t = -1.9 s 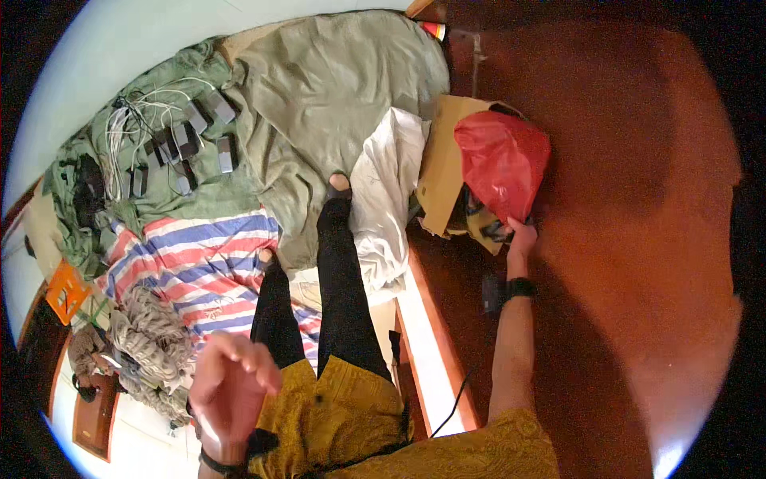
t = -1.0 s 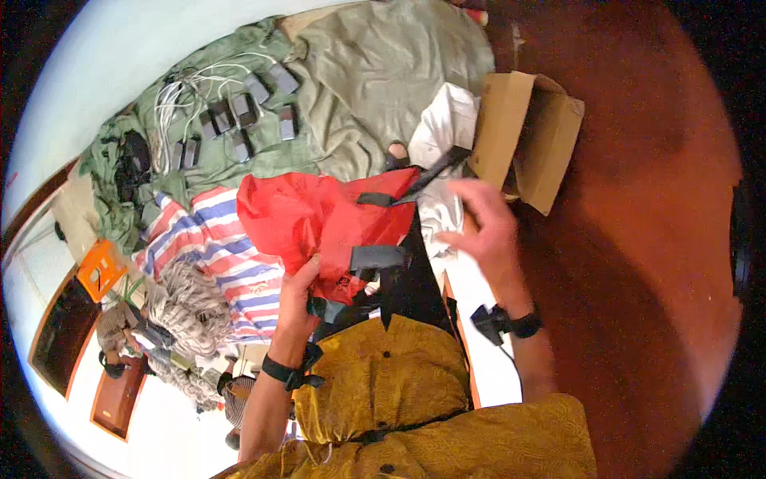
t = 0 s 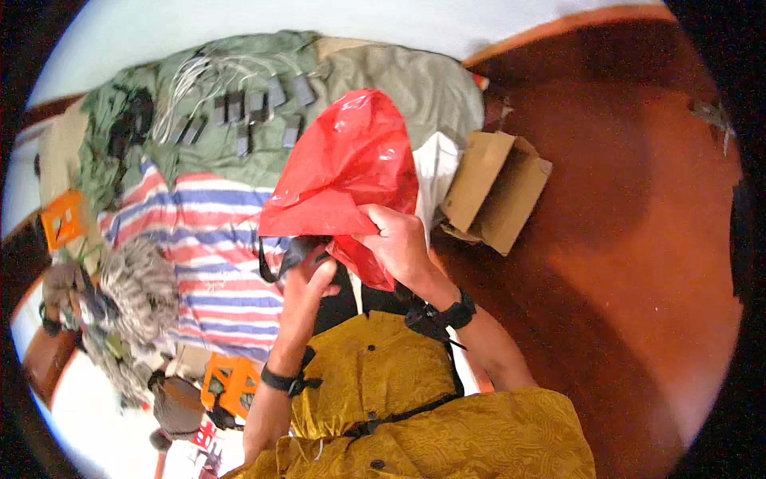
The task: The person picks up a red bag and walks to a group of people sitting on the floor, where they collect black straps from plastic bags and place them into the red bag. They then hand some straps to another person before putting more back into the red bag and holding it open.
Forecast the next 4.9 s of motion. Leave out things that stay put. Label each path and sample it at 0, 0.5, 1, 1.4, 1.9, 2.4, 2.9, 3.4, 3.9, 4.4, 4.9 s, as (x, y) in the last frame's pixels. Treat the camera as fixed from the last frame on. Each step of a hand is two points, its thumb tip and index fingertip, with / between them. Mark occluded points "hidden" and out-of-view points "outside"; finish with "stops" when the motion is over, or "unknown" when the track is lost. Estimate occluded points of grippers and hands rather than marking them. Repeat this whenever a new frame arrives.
red plastic bag with black handles: (347, 177) (273, 256) (214, 326) (218, 385) (204, 376) (196, 391) (198, 393) (181, 395) (167, 407) (177, 419) (171, 425)
left hand: (328, 261)/(320, 241) (229, 268)/(224, 251) (188, 338)/(181, 321) (212, 375)/(199, 363) (205, 386)/(205, 381) (217, 378)/(221, 369) (211, 407)/(216, 403) (194, 409)/(201, 406) (182, 415)/(193, 408) (192, 428)/(189, 428) (179, 428)/(179, 427)
right hand: (361, 231)/(361, 210) (323, 257)/(315, 234) (256, 316)/(253, 305) (255, 450)/(255, 441) (221, 390)/(217, 377) (177, 419)/(167, 424) (215, 403)/(212, 401) (182, 392)/(184, 390) (164, 405)/(167, 410) (175, 412)/(178, 413) (164, 431)/(163, 438)

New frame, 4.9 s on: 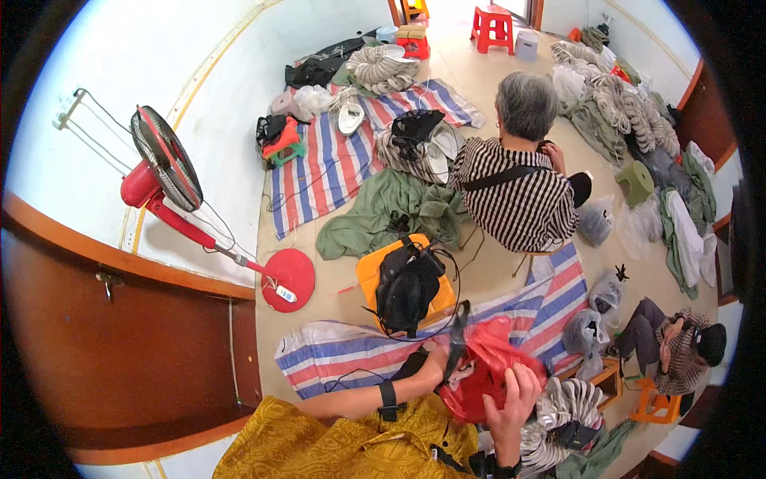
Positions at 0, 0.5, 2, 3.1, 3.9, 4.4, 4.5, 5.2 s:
red plastic bag with black handles: (485, 365) (537, 355) (618, 282) (618, 304) (581, 285) (568, 297) (566, 300) (573, 300)
small translucent white plastic bag: (585, 332) (585, 332) (585, 332) (585, 332) (585, 332) (585, 332) (583, 330) (575, 344)
left hand: (466, 357)/(464, 363) (526, 351)/(529, 344) (612, 263)/(606, 258) (621, 286)/(613, 288) (577, 276)/(572, 282) (568, 288)/(562, 293) (566, 290)/(560, 293) (573, 286)/(570, 290)
right hand: (491, 397)/(510, 371) (573, 348)/(573, 331) (629, 287)/(633, 281) (615, 310)/(622, 314) (599, 330)/(595, 330) (603, 324)/(607, 324) (603, 323)/(606, 322) (586, 329)/(589, 332)

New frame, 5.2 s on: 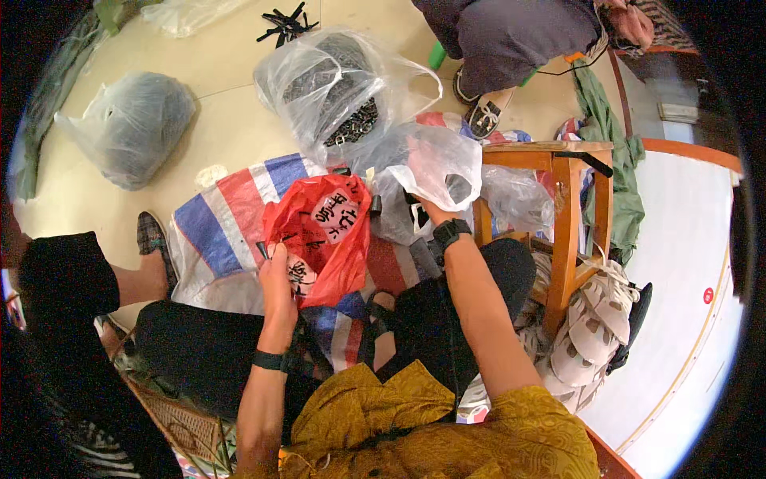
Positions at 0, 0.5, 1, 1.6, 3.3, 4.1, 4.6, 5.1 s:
red plastic bag with black handles: (320, 237) (318, 237) (317, 239) (311, 239) (318, 232) (329, 227) (343, 221) (317, 226)
bundle of black straps: hidden hidden hidden (420, 192) (452, 208) (443, 230) (469, 257) (330, 224)
small translucent white plastic bag: (421, 177) (420, 178) (424, 182) (415, 180) (419, 183) (416, 185) (389, 182) (389, 182)
left hand: (280, 245)/(292, 248) (279, 247)/(288, 251) (277, 248)/(286, 255) (277, 246)/(287, 255) (266, 246)/(287, 256) (286, 240)/(303, 260) (317, 242)/(327, 257) (290, 249)/(308, 256)
right hand: (402, 164)/(410, 152) (378, 153)/(387, 134) (388, 151)/(393, 132) (430, 156)/(439, 125) (461, 215)/(448, 200) (468, 253)/(447, 237) (485, 330)/(519, 239) (333, 206)/(341, 176)

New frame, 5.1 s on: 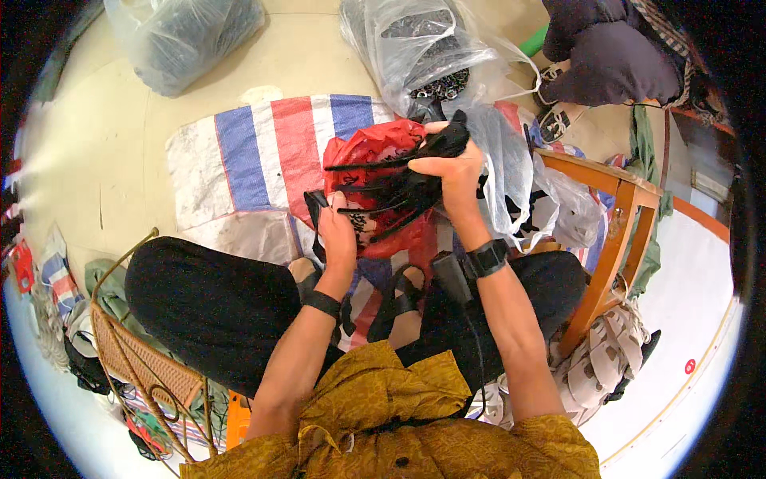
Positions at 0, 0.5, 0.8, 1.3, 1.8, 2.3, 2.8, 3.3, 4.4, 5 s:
red plastic bag with black handles: (373, 180) (375, 178) (377, 192) (368, 185) (368, 190) (374, 192) (371, 192) (373, 190) (374, 183) (359, 189)
bundle of black straps: (413, 180) (371, 208) (387, 209) (371, 180) stops
left hand: (337, 196)/(354, 210) (337, 191)/(343, 203) (340, 196)/(342, 194) (341, 202)/(337, 209) (357, 226)/(351, 230) (367, 222)/(364, 224) (362, 226)/(356, 226) (359, 217)/(356, 218) (343, 186)/(341, 188) (313, 190)/(317, 189)
right hand: (417, 161)/(430, 132) (358, 206)/(350, 179) (367, 195)/(378, 178) (447, 101)/(457, 84) (412, 81)/(437, 47) (416, 85)/(432, 57) (428, 75)/(435, 66) (447, 67)/(456, 56) (351, 182)/(349, 173) (400, 142)/(397, 136)

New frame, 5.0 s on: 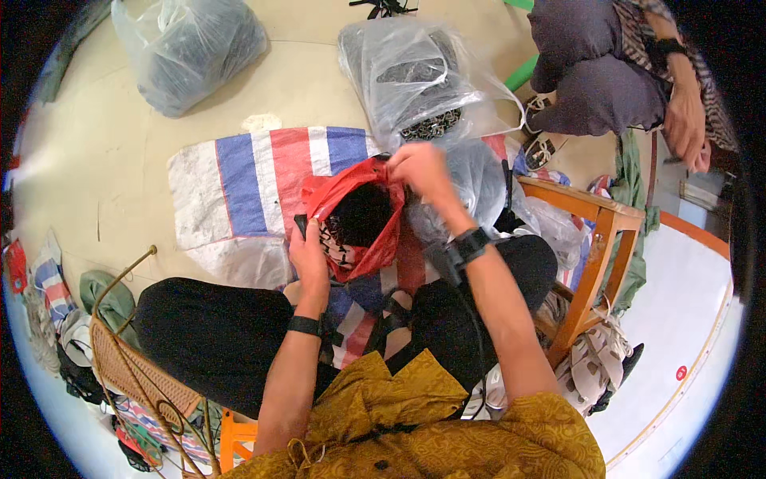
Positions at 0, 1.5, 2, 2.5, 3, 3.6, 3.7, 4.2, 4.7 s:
handful of small dark buckles: hidden hidden hidden (458, 124) (463, 126) (459, 147) (436, 159) (338, 228) hidden
left hand: (311, 218)/(314, 217) (322, 237)/(329, 238) (327, 235)/(332, 235) (324, 228)/(330, 229) (324, 226)/(331, 224) (322, 221)/(331, 220) (319, 222)/(329, 222) stops
right hand: (394, 174)/(391, 169) (411, 107)/(424, 99) (443, 98)/(439, 94) (459, 104)/(461, 98) (462, 112)/(468, 105) (458, 141)/(461, 128) (435, 157)/(433, 142) (341, 226)/(335, 215) (438, 121)/(450, 107)

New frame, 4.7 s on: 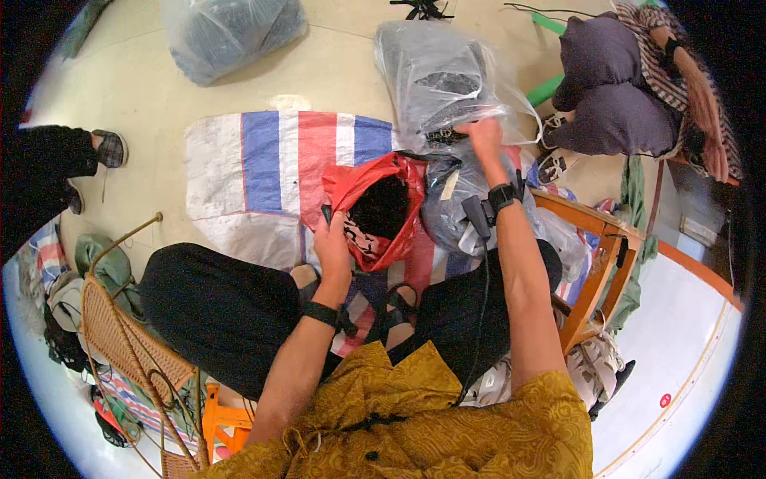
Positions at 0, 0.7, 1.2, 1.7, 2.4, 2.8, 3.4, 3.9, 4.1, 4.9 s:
small translucent white plastic bag: (464, 204) (464, 204) (464, 204) (464, 204) (464, 204) (464, 204) (464, 204) (464, 204) (464, 204) (485, 203)
handful of small dark buckles: hidden hidden hidden (462, 134) (357, 218) (360, 210) stops
right hand: (459, 126)/(471, 115) (427, 116)/(459, 96) (429, 116)/(443, 110) (469, 111)/(465, 109) (355, 220)/(353, 208) (401, 159)/(403, 156) (384, 164)/(385, 165) (402, 167)/(400, 158) (382, 192)/(378, 179) (494, 202)/(501, 204)

